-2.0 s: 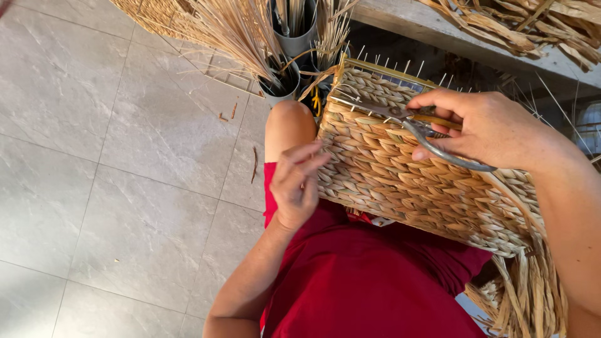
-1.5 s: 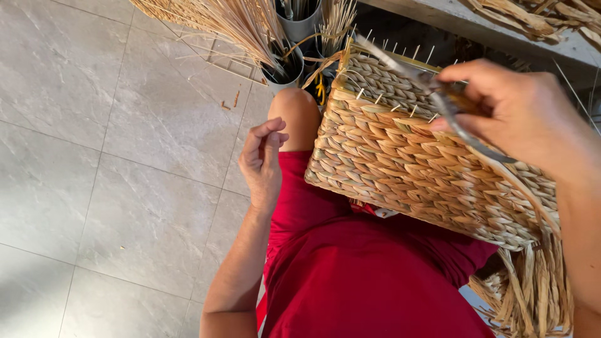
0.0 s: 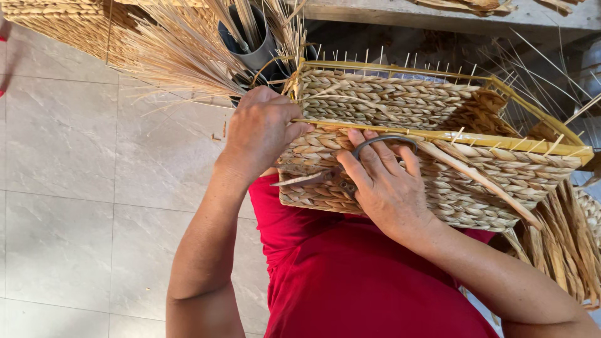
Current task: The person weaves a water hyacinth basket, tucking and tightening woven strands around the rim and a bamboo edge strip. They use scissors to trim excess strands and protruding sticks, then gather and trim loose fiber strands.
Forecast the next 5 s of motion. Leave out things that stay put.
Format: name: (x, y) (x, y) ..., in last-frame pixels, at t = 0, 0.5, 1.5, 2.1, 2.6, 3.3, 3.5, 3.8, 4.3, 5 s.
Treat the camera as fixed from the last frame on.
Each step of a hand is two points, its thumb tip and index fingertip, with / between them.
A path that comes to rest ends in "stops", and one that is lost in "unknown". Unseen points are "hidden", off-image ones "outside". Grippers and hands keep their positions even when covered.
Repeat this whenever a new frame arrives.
woven water hyacinth basket: (427, 147) (426, 148) (426, 145) (422, 140) (447, 142) (438, 154) (435, 158) (450, 158) (469, 154) (432, 145)
metal scissors: (338, 174) (346, 193) (365, 175) (486, 179) (554, 199) (583, 256) outside (585, 250) outside outside
left hand: (311, 128)/(296, 121) (307, 134)/(311, 104) (377, 138)/(379, 129) (297, 120)/(292, 107) (393, 135)/(399, 110) (403, 144)/(408, 133) (401, 146)/(406, 138) (415, 147)/(427, 138) (421, 140)/(447, 127) (427, 152)/(445, 140)
right hand: (366, 171)/(346, 154) (371, 203)/(356, 170) (394, 189)/(379, 156) (471, 197)/(498, 161) (511, 211)/(553, 202) (558, 254)/(593, 259) (587, 260)/outside (566, 256)/(587, 252) (481, 222)/(495, 204) (450, 147)/(459, 131)

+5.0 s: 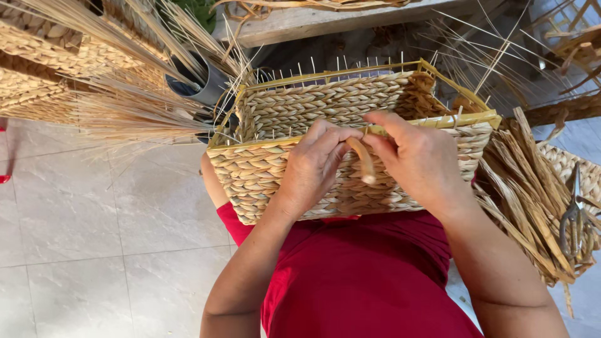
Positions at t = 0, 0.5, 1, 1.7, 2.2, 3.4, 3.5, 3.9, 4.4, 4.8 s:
woven water hyacinth basket: (347, 141) (346, 146) (350, 145) (350, 147) (349, 145) (361, 143) stops
left hand: (347, 148)/(355, 133) (363, 144)/(373, 129) (365, 144)/(372, 135) (382, 142)/(380, 134) (371, 140)/(373, 127) (391, 143)/(397, 130) (390, 143)/(393, 134) (403, 146)/(400, 134) (406, 141)/(407, 131) (411, 143)/(413, 134)
right hand: (370, 137)/(373, 120) (411, 163)/(419, 135) (435, 157)/(444, 143) (435, 180)/(433, 169) (386, 150)/(391, 144) (432, 194)/(433, 174) (442, 182)/(441, 169) (437, 150)/(429, 125) (422, 158)/(424, 143) (456, 143)/(477, 137)

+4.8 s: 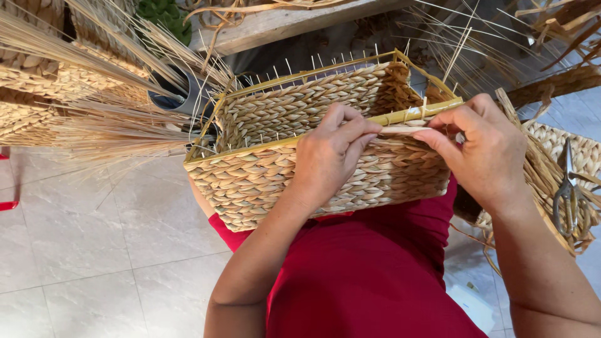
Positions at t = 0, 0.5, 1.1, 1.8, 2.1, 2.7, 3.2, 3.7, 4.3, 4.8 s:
woven water hyacinth basket: (324, 139) (325, 140) (316, 151) (320, 149) (318, 148) (321, 155) (319, 159) stops
long dried water hyacinth strand: hidden hidden hidden hidden hidden hidden (517, 182) (522, 186) (462, 157) (505, 215)
left hand: (371, 139)/(372, 130) (325, 125)/(323, 102) (338, 163)/(335, 157) (339, 159)/(336, 150) (339, 158)/(336, 146) (341, 162)/(341, 140) (386, 216)/(396, 213) (529, 202)/(531, 170) (375, 173)/(377, 164) (388, 217)/(388, 211)
right hand: (419, 133)/(439, 125) (463, 120)/(469, 118) (454, 158)/(437, 149) (510, 127)/(523, 129) (502, 143)/(506, 146) (474, 173)/(482, 169) (526, 176)/(522, 170) (524, 190)/(520, 179) (557, 199)/(572, 182) (413, 232)/(425, 203)

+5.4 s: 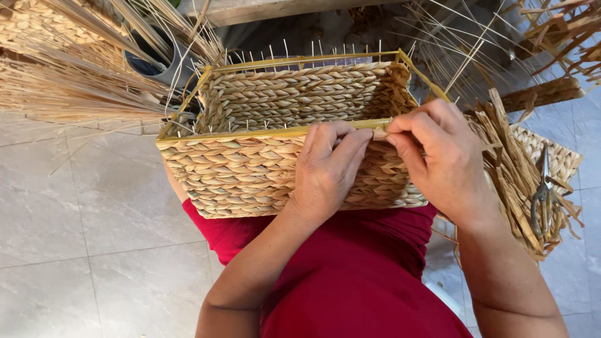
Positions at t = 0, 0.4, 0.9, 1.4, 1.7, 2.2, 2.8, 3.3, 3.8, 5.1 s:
long dried water hyacinth strand: (423, 137) (378, 140) (464, 152) (445, 150) (411, 137) (452, 80) (427, 182) (434, 185) (412, 170) (485, 145)
left hand: (363, 144)/(366, 131) (356, 156)/(360, 144) (358, 152)/(360, 143) (367, 134)/(363, 122) (378, 151)/(380, 128) (368, 139)/(372, 129) (385, 139)/(392, 128) (383, 137)/(392, 129) (384, 133)/(386, 124) (402, 135)/(403, 126)
right hand: (391, 135)/(396, 126) (378, 143)/(385, 131) (371, 139)/(376, 130) (386, 179)/(392, 171) (432, 140)/(433, 136) (393, 138)/(395, 129) (431, 141)/(445, 127) (455, 147)/(473, 144) (399, 165)/(409, 135) (407, 156)/(416, 149)

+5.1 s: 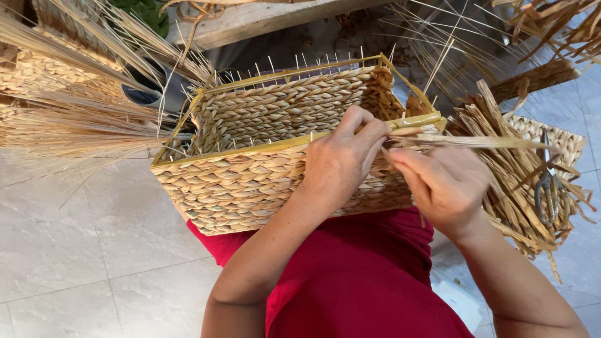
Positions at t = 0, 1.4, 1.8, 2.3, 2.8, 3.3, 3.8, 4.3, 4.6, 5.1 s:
long dried water hyacinth strand: (465, 142) (421, 148) (499, 156) (498, 144) (452, 178) (420, 158) (450, 127) (496, 103) (488, 121) (496, 103)
left hand: (384, 139)/(384, 131) (392, 159)/(389, 123) (383, 141)/(385, 130) (396, 138)/(401, 129) (402, 138)/(407, 132) (405, 139)/(409, 126) (410, 140)/(408, 132) (401, 132)/(404, 120) (403, 134)/(405, 120) (414, 130)/(417, 125)
right hand: (392, 160)/(398, 152) (419, 162)/(427, 155) (413, 143)/(410, 124) (417, 146)/(421, 140) (444, 148)/(461, 146) (414, 171)/(432, 150) (439, 149)/(446, 146) (427, 136)/(433, 130) (423, 133)/(435, 116) (449, 137)/(470, 112)

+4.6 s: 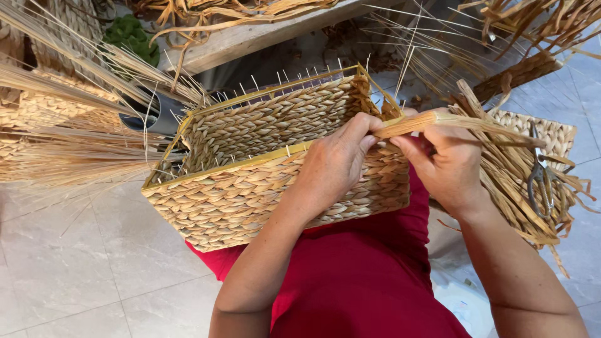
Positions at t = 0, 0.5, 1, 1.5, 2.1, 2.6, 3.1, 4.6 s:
long dried water hyacinth strand: (455, 122) (460, 104) (454, 137) (468, 118) (415, 145) (410, 143) (409, 144) (419, 159)
left hand: (375, 141)/(376, 127) (386, 136)/(388, 131) (383, 139)/(383, 122) (381, 148)/(396, 136) (390, 168)/(392, 157) (390, 167)/(391, 156) (389, 164)/(393, 148) (391, 172)/(388, 154)
right hand: (398, 138)/(407, 120) (421, 140)/(436, 114) (428, 135)/(435, 128) (461, 163)/(468, 150) (432, 145)/(432, 141) (421, 144)/(421, 138) (406, 142)/(400, 127) (403, 122)/(400, 122)

